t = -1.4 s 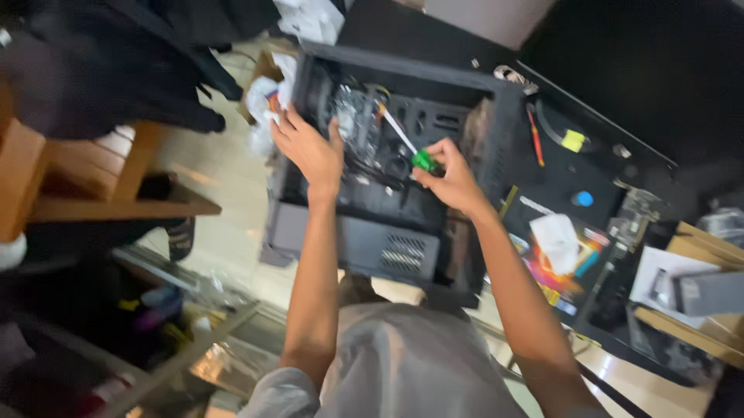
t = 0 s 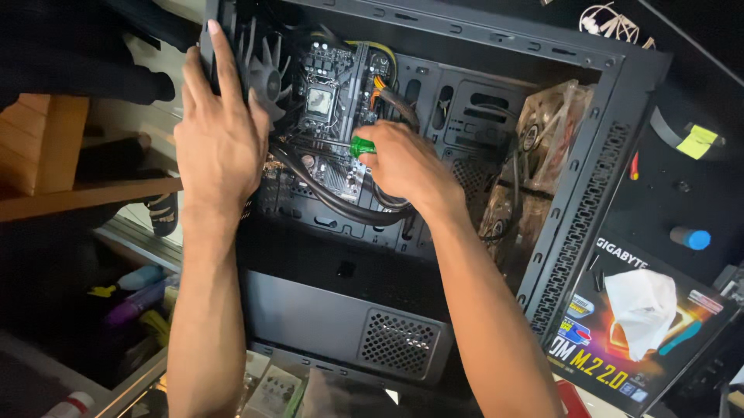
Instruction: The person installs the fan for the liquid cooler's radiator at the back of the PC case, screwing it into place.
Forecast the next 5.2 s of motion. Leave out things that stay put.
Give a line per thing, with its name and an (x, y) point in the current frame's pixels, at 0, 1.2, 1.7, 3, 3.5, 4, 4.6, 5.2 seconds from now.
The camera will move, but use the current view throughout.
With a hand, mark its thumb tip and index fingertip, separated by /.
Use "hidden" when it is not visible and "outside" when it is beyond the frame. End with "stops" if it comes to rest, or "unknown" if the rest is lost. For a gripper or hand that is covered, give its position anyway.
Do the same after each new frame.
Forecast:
left hand: (256, 96)/(211, 33) (254, 103)/(173, 13) (256, 103)/(225, 48) (256, 106)/(217, 43) (255, 104)/(223, 46) (258, 105)/(226, 53) (258, 107)/(224, 46) (259, 106)/(235, 60)

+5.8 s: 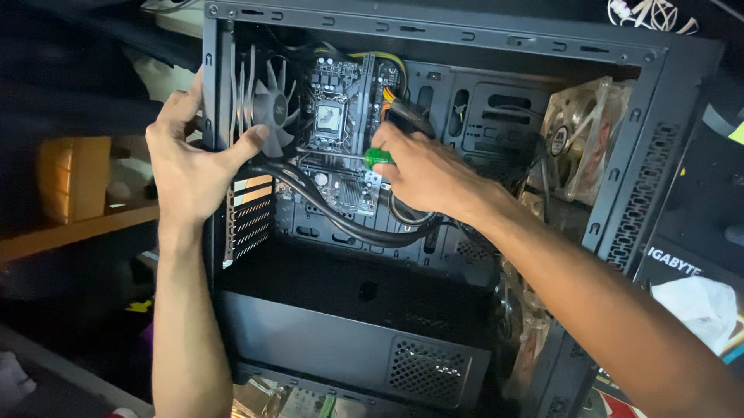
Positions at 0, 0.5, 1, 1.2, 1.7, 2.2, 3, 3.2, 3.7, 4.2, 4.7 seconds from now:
green-handled screwdriver: (375, 157) (374, 157) (375, 158) (374, 158) (375, 158) (371, 173) stops
left hand: (263, 135)/(230, 82) (265, 133)/(236, 89) (262, 132)/(227, 77) (263, 134)/(225, 76) (260, 134)/(240, 96) (260, 134)/(241, 106) (253, 136)/(224, 79) (255, 138)/(220, 78) (256, 136)/(210, 68) stops
right hand: (380, 176)/(378, 157) (380, 175)/(379, 157) (379, 175)/(378, 158) (374, 167)/(377, 160) (372, 173)/(377, 165) (361, 201)/(392, 197) (373, 183)/(380, 167) (373, 170)/(381, 177) (366, 190)/(374, 172) (372, 171)/(368, 191) (376, 144)/(392, 188)

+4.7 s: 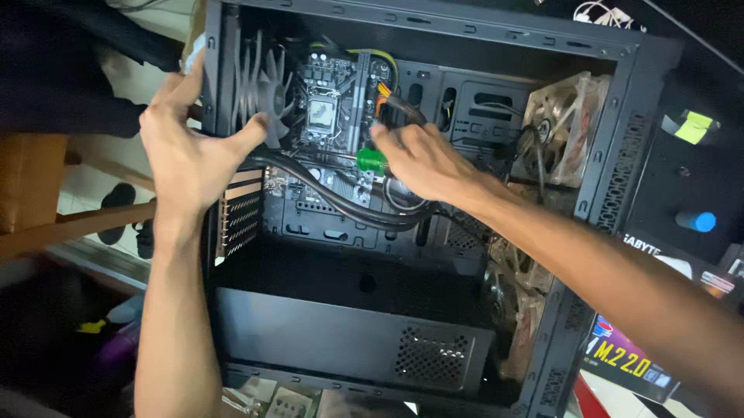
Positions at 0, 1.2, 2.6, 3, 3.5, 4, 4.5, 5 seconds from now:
left hand: (262, 123)/(221, 51) (265, 125)/(216, 49) (267, 124)/(240, 73) (266, 123)/(217, 54) (263, 125)/(212, 54) (263, 117)/(226, 52) (272, 107)/(199, 40) (275, 89)/(201, 18)
right hand: (378, 134)/(393, 177) (373, 158)/(382, 183) (362, 168)/(378, 158) (363, 162)/(384, 178) (380, 153)/(381, 172) (372, 164)/(368, 141) (372, 158)/(390, 174) (369, 160)/(386, 174)

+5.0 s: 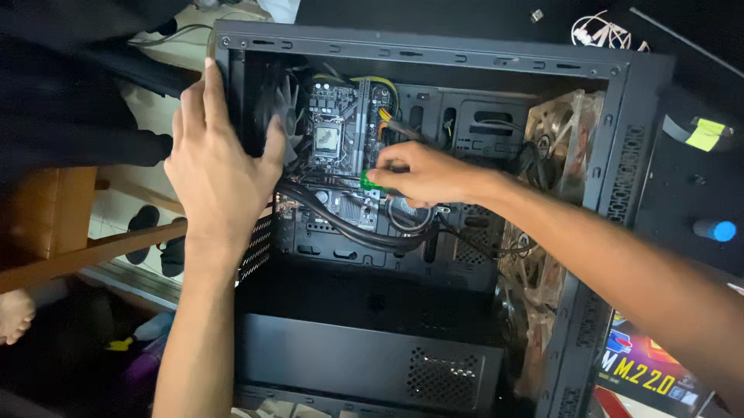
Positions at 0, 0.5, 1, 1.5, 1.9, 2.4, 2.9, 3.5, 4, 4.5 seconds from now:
left hand: (277, 124)/(208, 68) (306, 245)/(312, 232) (305, 184)/(308, 168) (309, 170)/(304, 142) (310, 177)/(309, 163) (308, 174)/(313, 164) (313, 177)/(313, 174) (325, 165)/(326, 161) (318, 167)/(320, 162) (323, 167)/(327, 170)
right hand: (369, 183)/(386, 196) (373, 186)/(378, 197) (376, 186)/(382, 186) (372, 200)/(379, 179) (397, 172)/(395, 182) (389, 200)/(388, 172) (405, 179)/(415, 209) (400, 201)/(397, 175) (402, 182)/(413, 191) (401, 210)/(412, 178)

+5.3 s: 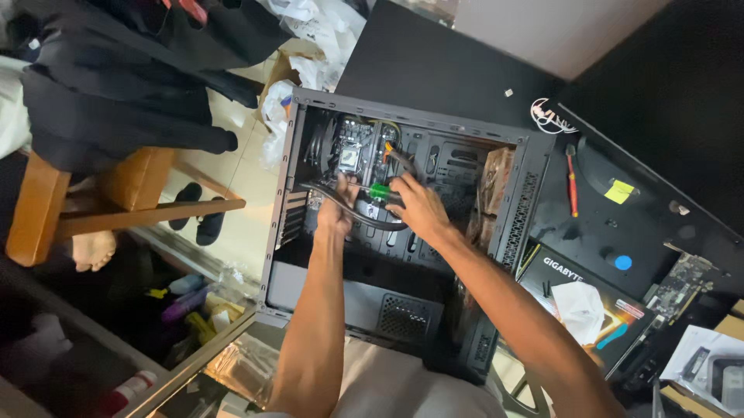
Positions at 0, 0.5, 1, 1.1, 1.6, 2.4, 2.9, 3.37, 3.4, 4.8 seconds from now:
left hand: (344, 179)/(348, 180) (343, 178)/(348, 179) (339, 178)/(343, 174) (338, 177)/(343, 174) (336, 186)/(336, 177) (331, 185)/(324, 171) (335, 190)/(328, 173) (331, 179)/(326, 172) (331, 178)/(327, 172) (313, 175)/(283, 126)
right hand: (385, 210)/(393, 196) (388, 190)/(395, 214) (380, 206)/(394, 187) (384, 185)/(391, 199) (385, 209)/(389, 196) (384, 208)/(382, 189) (386, 205)/(384, 188) (385, 203)/(384, 186) (386, 203)/(384, 187) (365, 189)/(371, 204)

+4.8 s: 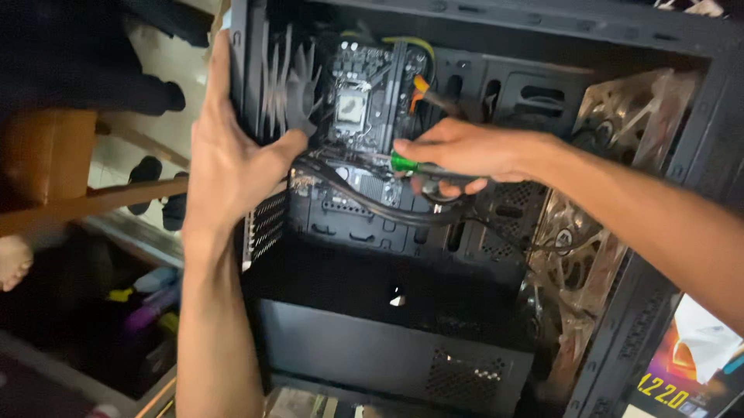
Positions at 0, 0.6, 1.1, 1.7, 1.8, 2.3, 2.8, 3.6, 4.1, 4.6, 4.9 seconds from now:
left hand: (293, 139)/(218, 34) (285, 140)/(220, 24) (287, 141)/(219, 26) (288, 139)/(220, 27) (286, 135)/(217, 27) (289, 139)/(220, 27) (286, 137)/(220, 25) (289, 141)/(219, 27) (304, 146)/(345, 134) (319, 150)/(317, 155) (337, 146)/(331, 155)
right hand: (393, 159)/(398, 184) (388, 176)/(413, 151) (400, 171)/(405, 175) (401, 180)/(406, 159) (438, 159)/(407, 155) (394, 175)/(419, 158) (406, 171)/(420, 164) (433, 172)/(397, 150) (422, 176)/(385, 155) (407, 183)/(402, 172) (406, 192)/(409, 182)

